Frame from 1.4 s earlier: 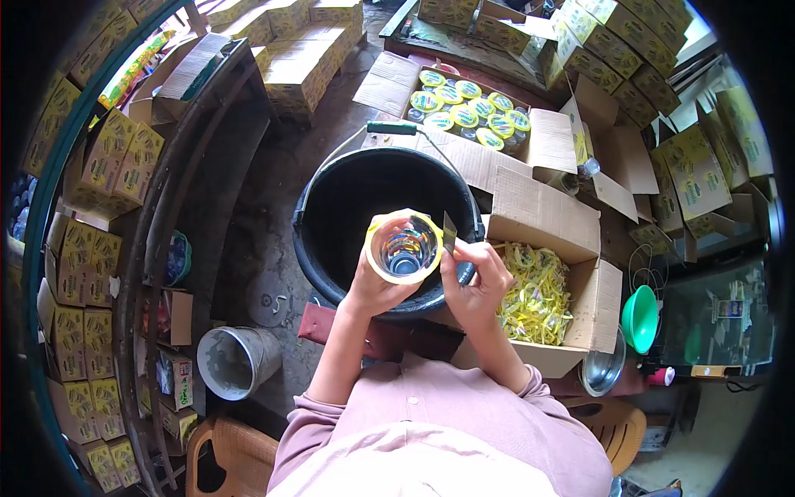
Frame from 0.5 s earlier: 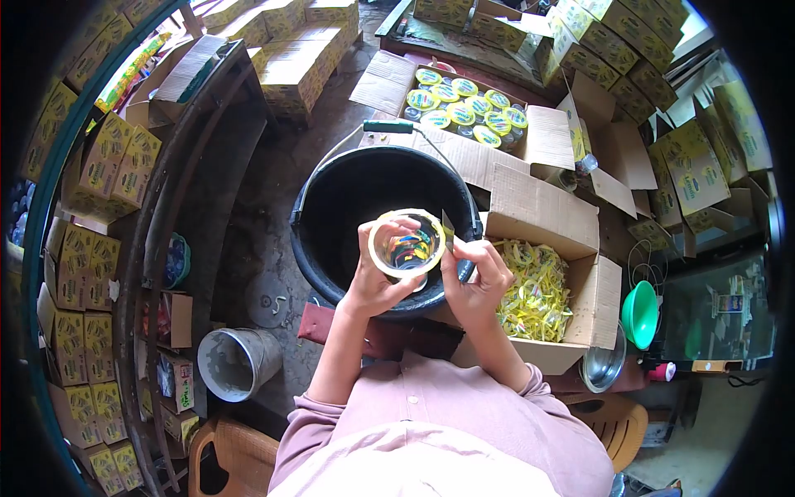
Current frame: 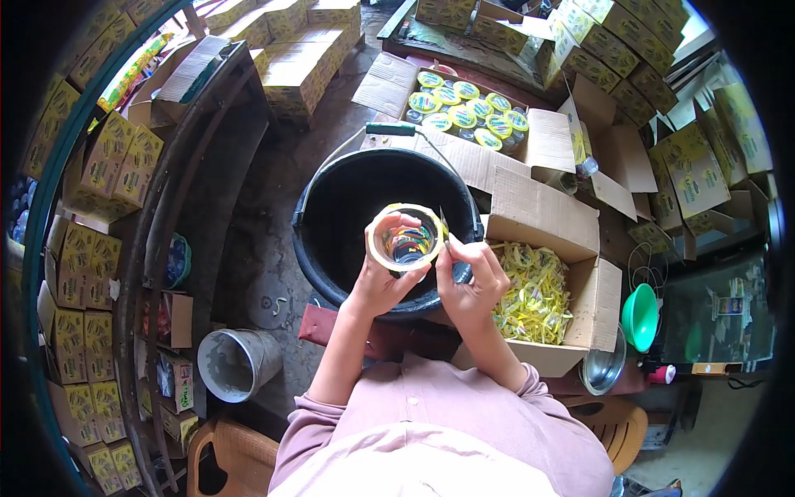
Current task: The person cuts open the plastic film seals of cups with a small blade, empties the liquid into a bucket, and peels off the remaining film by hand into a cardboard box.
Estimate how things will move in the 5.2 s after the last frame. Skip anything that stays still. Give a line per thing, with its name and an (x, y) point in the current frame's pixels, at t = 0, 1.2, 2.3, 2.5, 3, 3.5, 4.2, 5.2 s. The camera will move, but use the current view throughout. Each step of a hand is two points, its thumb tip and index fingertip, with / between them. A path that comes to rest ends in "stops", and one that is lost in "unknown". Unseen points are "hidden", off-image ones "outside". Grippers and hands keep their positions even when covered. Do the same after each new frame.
clear plastic cup with yellow rim: (406, 239) (413, 251) (410, 258) (409, 259) (421, 261) (418, 254) (413, 247) (421, 254)
small metal cutter blade: (445, 227) (449, 231) (433, 237) (433, 237) (433, 251) (449, 229) (444, 232) (442, 244)
left hand: (428, 267)/(400, 217) (426, 277)/(413, 229) (437, 287)/(408, 231) (433, 285)/(411, 234) (436, 277)/(417, 235) (435, 276)/(420, 232) (433, 274)/(410, 226) (434, 280)/(417, 231)
right hand: (444, 248)/(448, 245) (451, 248)/(456, 244) (448, 249)/(449, 248) (450, 249)/(449, 248) (458, 261)/(451, 251) (454, 248)/(459, 244) (451, 251)/(456, 250) (464, 257)/(462, 251)

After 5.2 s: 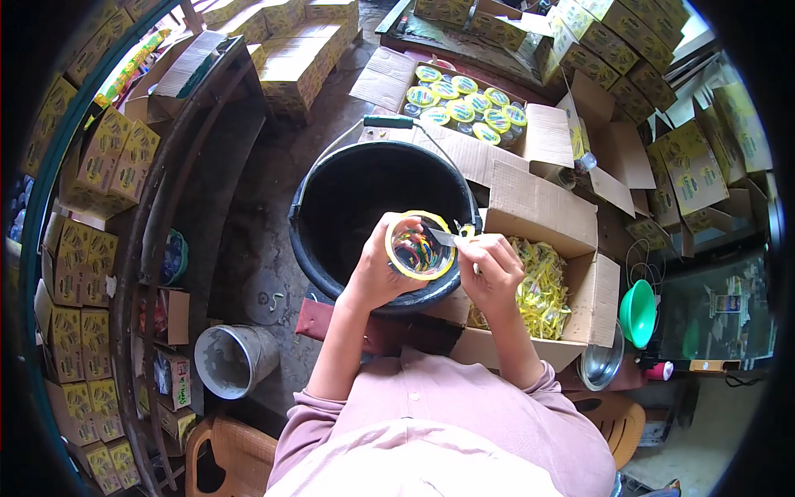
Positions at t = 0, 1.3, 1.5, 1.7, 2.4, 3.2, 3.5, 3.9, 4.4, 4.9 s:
small metal cutter blade: (441, 236) (458, 227) (456, 225) (458, 228) (454, 227) (450, 231) (456, 224) (457, 229) (461, 221) (566, 238)
left hand: (433, 273)/(416, 223) (433, 276)/(423, 219) (433, 281)/(428, 224) (429, 280)/(423, 221) (428, 289)/(430, 232) (436, 276)/(413, 226) (432, 276)/(413, 229) (435, 271)/(413, 220) (435, 281)/(427, 230) (430, 272)/(416, 218)
right hand: (464, 249)/(461, 243) (454, 250)/(462, 248) (455, 246)/(461, 245) (456, 249)/(462, 248) (456, 249)/(461, 245) (451, 250)/(457, 247) (454, 246)/(461, 243) (453, 249)/(460, 250) (460, 242)/(465, 238) (551, 249)/(557, 251)

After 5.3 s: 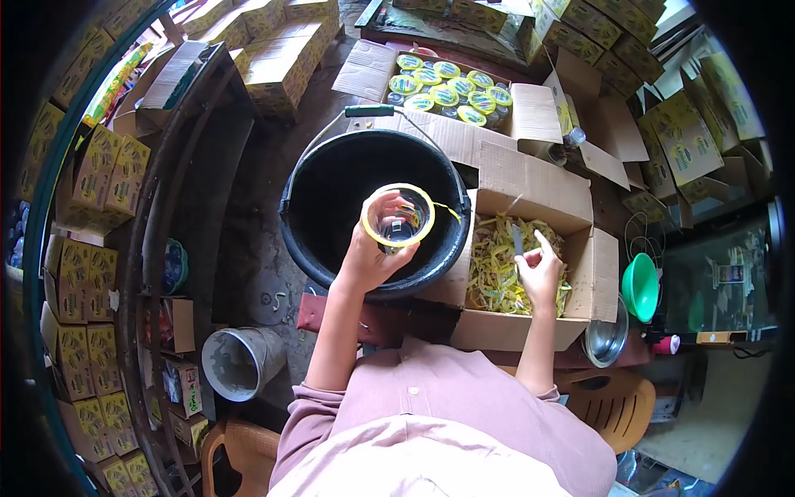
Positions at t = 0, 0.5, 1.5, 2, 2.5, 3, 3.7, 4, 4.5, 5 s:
small metal cutter blade: (517, 241) (461, 214) (437, 193) (456, 200) (454, 206) (450, 206) (453, 205) (449, 205) (443, 202) (440, 201)
left hand: (415, 242)/(395, 194) (423, 238)/(396, 195) (426, 250)/(408, 202) (424, 251)/(406, 199) (428, 253)/(405, 200) (427, 251)/(407, 202) stops
right hand: (518, 258)/(535, 231) (468, 234)/(471, 223) (445, 216)/(447, 208) (455, 223)/(461, 215) (453, 229)/(458, 219) (448, 230)/(454, 216) (450, 226)/(457, 215) stops

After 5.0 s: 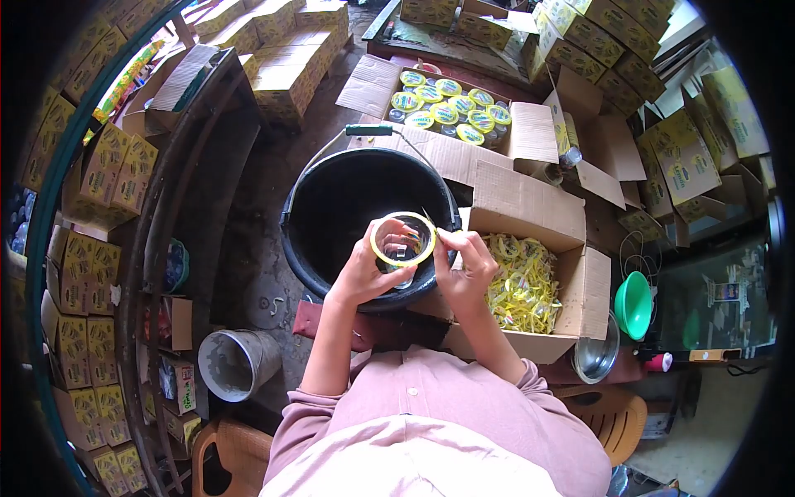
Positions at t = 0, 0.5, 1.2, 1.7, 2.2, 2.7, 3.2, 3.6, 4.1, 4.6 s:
small metal cutter blade: (430, 221) (426, 238) (426, 247) (423, 244) (438, 225) (435, 231) (433, 231) (433, 227) (465, 235) (434, 232)
right hand: (440, 240)/(442, 235) (448, 245)/(445, 238) (452, 253)/(445, 248) (446, 254)/(443, 244) (439, 244)/(443, 237) (436, 254)/(439, 248) (438, 252)/(440, 246) (435, 250)/(440, 242) (461, 248)/(471, 245) (430, 251)/(437, 248)

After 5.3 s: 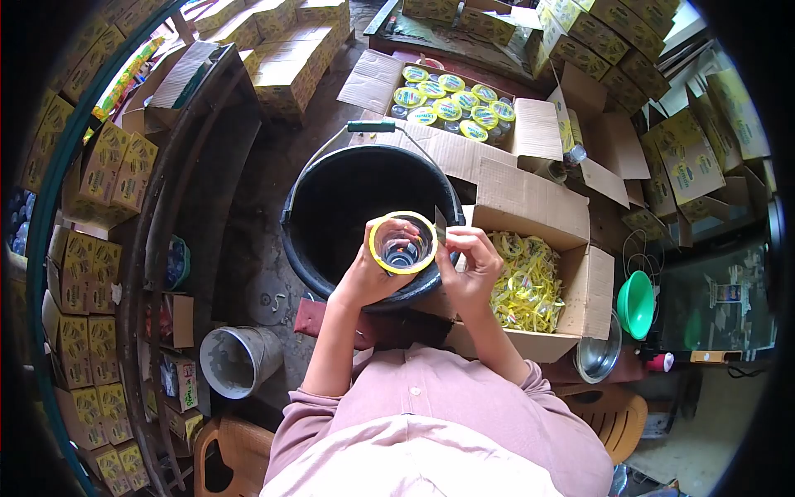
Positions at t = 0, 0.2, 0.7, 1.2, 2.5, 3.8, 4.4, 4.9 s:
small metal cutter blade: (440, 225) (440, 227) (436, 223) (437, 226) (439, 227) (479, 217) (518, 248) (445, 231)
left hand: (422, 268)/(402, 223) (421, 269)/(402, 223) (415, 274)/(403, 225) (409, 275)/(393, 228) (414, 268)/(404, 224) (411, 281)/(412, 234) (413, 274)/(408, 232) (414, 272)/(396, 222)
right hand: (437, 244)/(443, 240) (436, 246)/(443, 243) (435, 244)/(439, 240) (434, 245)/(441, 242) (436, 246)/(443, 243) (471, 230)/(479, 227) (517, 264)/(522, 257) (445, 251)/(451, 240)

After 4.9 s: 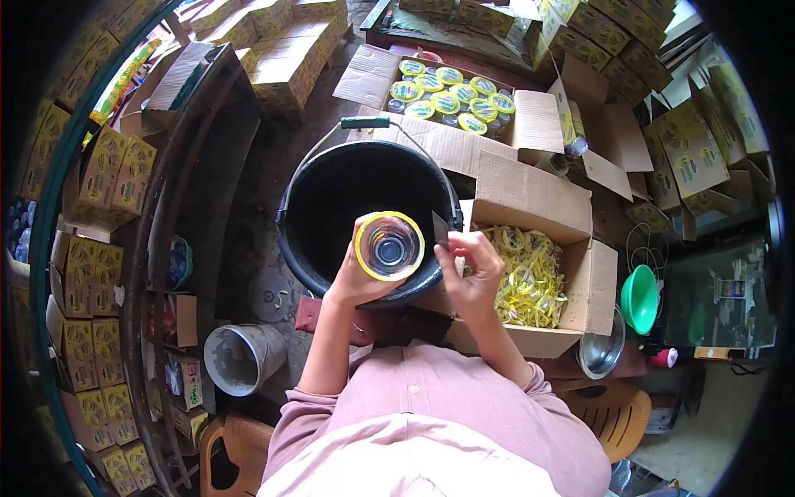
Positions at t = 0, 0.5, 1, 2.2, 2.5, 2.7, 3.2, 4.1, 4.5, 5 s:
clear plastic cup with yellow rim: (389, 246) (389, 241) (392, 238) (394, 242) (397, 245) (399, 247) (395, 252) (398, 255) stops
small metal cutter blade: (440, 229) (428, 234) (430, 232) (433, 228) (430, 226) stops
left hand: (410, 270)/(390, 219) (412, 270)/(387, 216) (415, 265)/(386, 213) (410, 271)/(397, 219) (404, 274)/(402, 223) (404, 277)/(403, 227) (414, 281)/(404, 229) (413, 286)/(409, 234) (409, 292)/(409, 240) (408, 292)/(407, 237)
right hand: (440, 249)/(446, 238) (426, 255)/(429, 247) (425, 249)/(431, 247) (433, 244)/(438, 237) stops

